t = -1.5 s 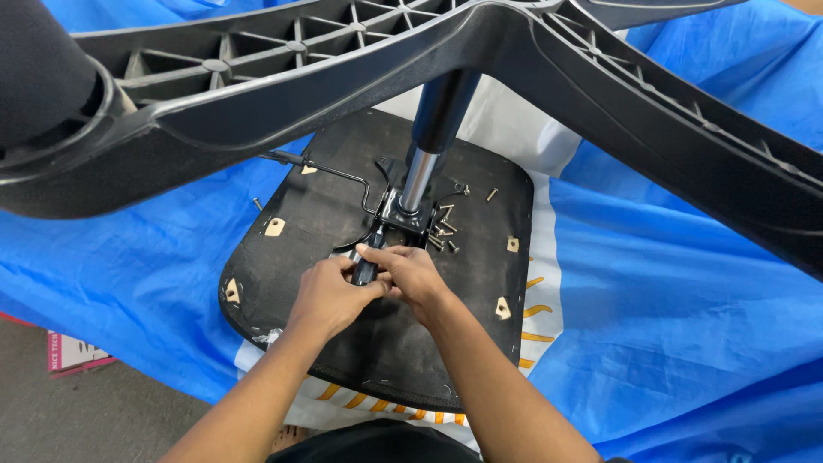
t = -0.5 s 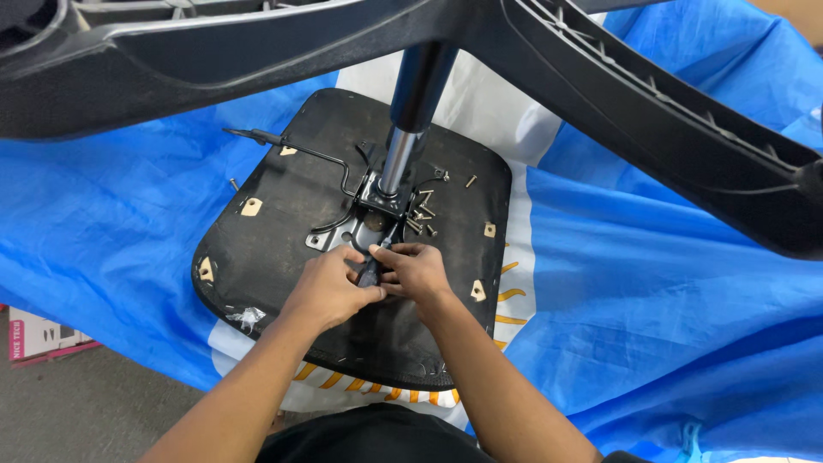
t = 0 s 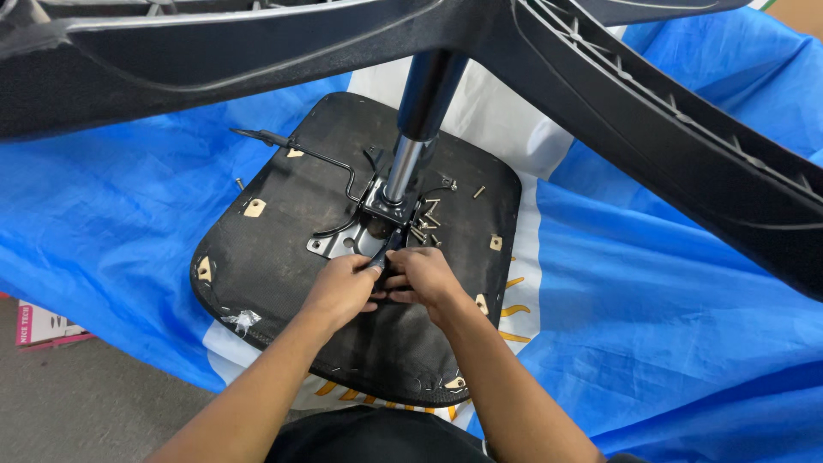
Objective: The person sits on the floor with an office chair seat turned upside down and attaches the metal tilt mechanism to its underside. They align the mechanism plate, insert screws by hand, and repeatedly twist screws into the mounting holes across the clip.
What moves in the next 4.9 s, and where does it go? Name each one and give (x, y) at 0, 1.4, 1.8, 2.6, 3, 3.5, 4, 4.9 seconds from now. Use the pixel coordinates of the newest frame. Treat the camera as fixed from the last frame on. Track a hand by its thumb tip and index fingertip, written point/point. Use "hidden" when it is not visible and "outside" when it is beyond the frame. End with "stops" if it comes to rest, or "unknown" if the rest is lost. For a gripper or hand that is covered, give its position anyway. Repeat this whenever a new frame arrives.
left hand: (380, 267)/(381, 264) (391, 282)/(368, 256) (382, 273)/(357, 258) (378, 272)/(362, 276) (385, 267)/(362, 268) (384, 277)/(367, 265) (379, 277)/(369, 267) (393, 279)/(368, 268)

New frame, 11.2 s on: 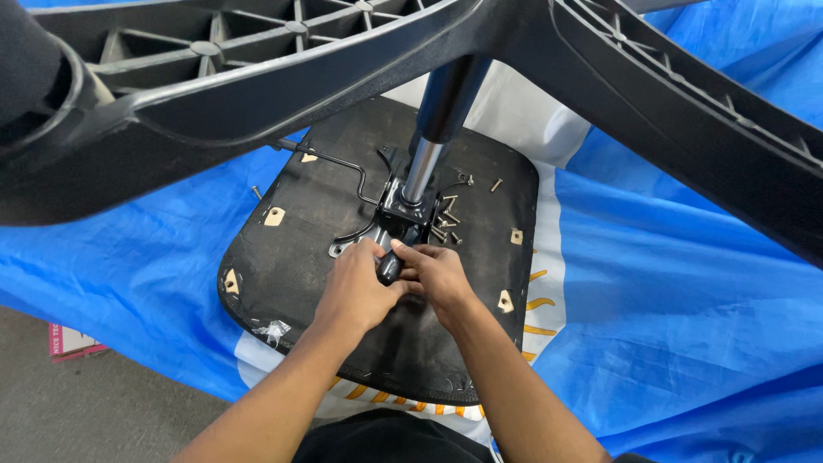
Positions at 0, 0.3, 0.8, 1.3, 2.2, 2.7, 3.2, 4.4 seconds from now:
left hand: (408, 282)/(379, 249) (389, 265)/(371, 255) (402, 279)/(379, 271) (408, 285)/(381, 256) (404, 285)/(378, 263) (409, 284)/(378, 252) (409, 287)/(379, 262) (395, 264)/(375, 253)

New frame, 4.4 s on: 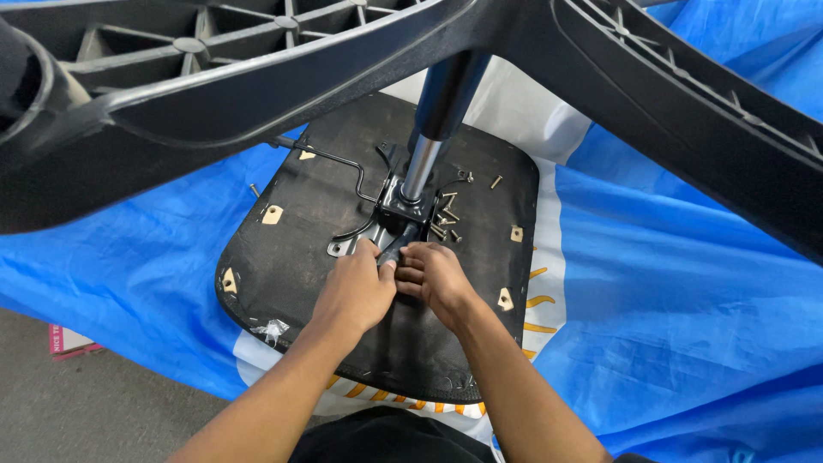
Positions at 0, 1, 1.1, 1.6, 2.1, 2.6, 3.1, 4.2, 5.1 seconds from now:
left hand: (393, 263)/(373, 251) (396, 268)/(373, 256) (403, 280)/(376, 272) (402, 286)/(375, 260) (402, 284)/(375, 250) (405, 288)/(374, 250) (400, 285)/(370, 249) (390, 279)/(368, 255) (399, 287)/(372, 260)
right hand: (405, 244)/(401, 244) (402, 244)/(393, 251) stops

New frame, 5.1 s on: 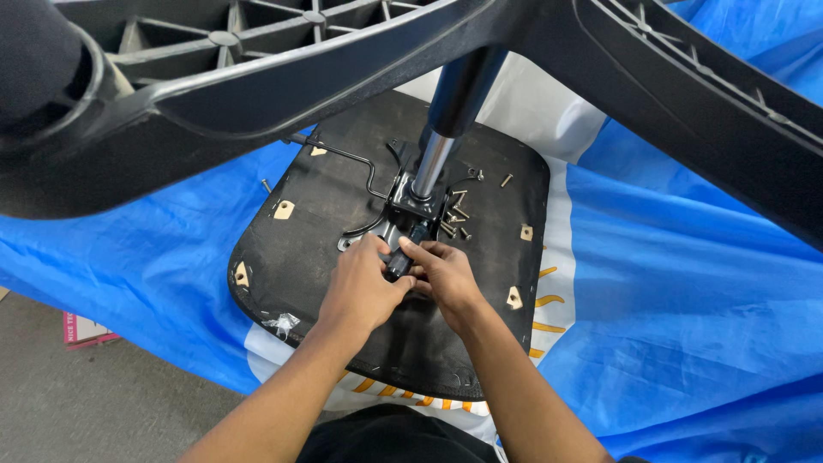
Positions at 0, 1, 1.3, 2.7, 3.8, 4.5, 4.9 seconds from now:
left hand: (410, 280)/(383, 254) (411, 278)/(386, 257) (411, 273)/(388, 265) (410, 262)/(390, 256) (425, 281)/(398, 270) (410, 271)/(390, 254) (412, 276)/(400, 272)

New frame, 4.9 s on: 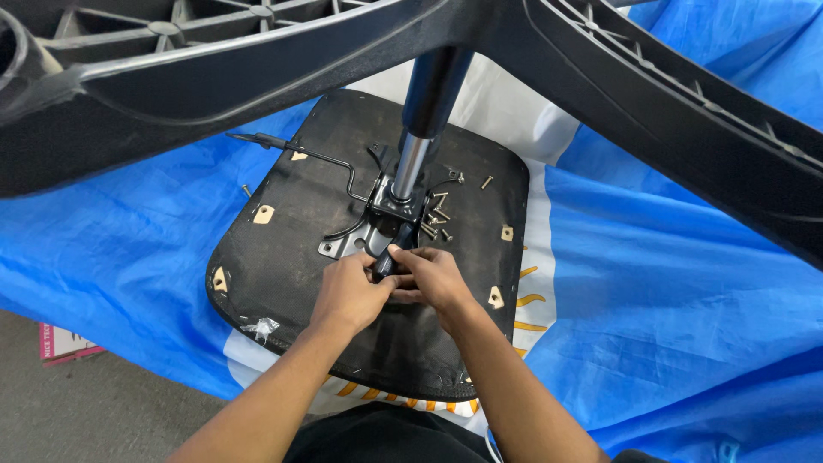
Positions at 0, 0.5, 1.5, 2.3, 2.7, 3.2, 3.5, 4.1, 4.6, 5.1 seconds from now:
left hand: (396, 280)/(385, 277) (398, 284)/(378, 255) (404, 284)/(383, 264) (405, 283)/(384, 270) (402, 274)/(382, 261) (394, 268)/(380, 265) (400, 276)/(379, 253) (397, 273)/(382, 265) (403, 278)/(381, 264) (409, 281)/(384, 277)
right hand: (396, 249)/(396, 259) (394, 247)/(403, 256) (395, 249)/(404, 259) (394, 251)/(403, 257) (400, 248)/(410, 251) (396, 247)/(408, 249) (404, 245)/(403, 249) (401, 248)/(410, 247) (394, 249)/(408, 252) (394, 247)/(403, 253)

